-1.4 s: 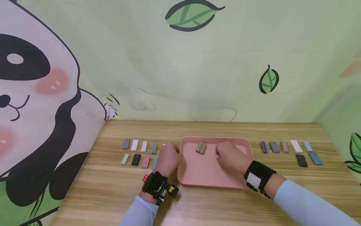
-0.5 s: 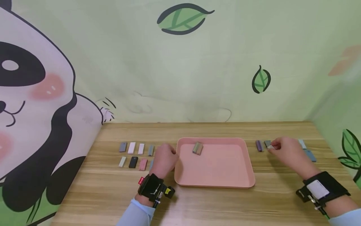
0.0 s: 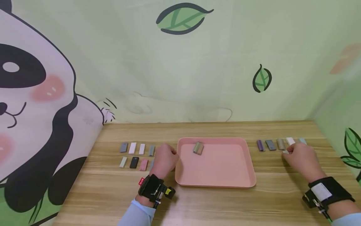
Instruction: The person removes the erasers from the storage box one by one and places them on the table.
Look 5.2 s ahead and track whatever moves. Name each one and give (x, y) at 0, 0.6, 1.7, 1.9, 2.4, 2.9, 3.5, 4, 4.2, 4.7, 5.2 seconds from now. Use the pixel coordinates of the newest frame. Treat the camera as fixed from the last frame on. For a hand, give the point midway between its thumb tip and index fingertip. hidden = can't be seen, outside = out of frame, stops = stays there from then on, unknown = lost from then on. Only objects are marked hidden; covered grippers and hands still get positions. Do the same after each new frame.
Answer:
tan eraser: (200, 149) (200, 149) (200, 149) (200, 149) (200, 150) (199, 151) (199, 151) (198, 152) (198, 152) (199, 155) (200, 162)
right hand: (275, 150) (275, 152) (223, 138) (209, 142) (199, 149) (196, 148) (193, 146) (192, 149) (190, 146) (195, 151) (197, 158)

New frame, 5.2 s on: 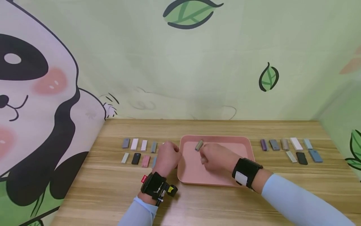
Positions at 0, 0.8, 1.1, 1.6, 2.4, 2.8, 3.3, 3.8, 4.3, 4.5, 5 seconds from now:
tan eraser: (203, 160) (249, 142) (272, 143) (278, 152) (278, 153) (279, 154) stops
right hand: (200, 157) (239, 142) (264, 145) (272, 151) (270, 149) (238, 135) (199, 143) (190, 147) (192, 148) (193, 148) (200, 148)

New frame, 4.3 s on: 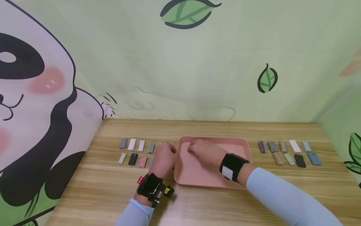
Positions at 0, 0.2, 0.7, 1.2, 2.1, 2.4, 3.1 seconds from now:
olive green eraser: hidden hidden (200, 152) (210, 149) (267, 146) (267, 152) hidden
right hand: (190, 149) (190, 149) (198, 149) (205, 149) (257, 147) (259, 153) unknown

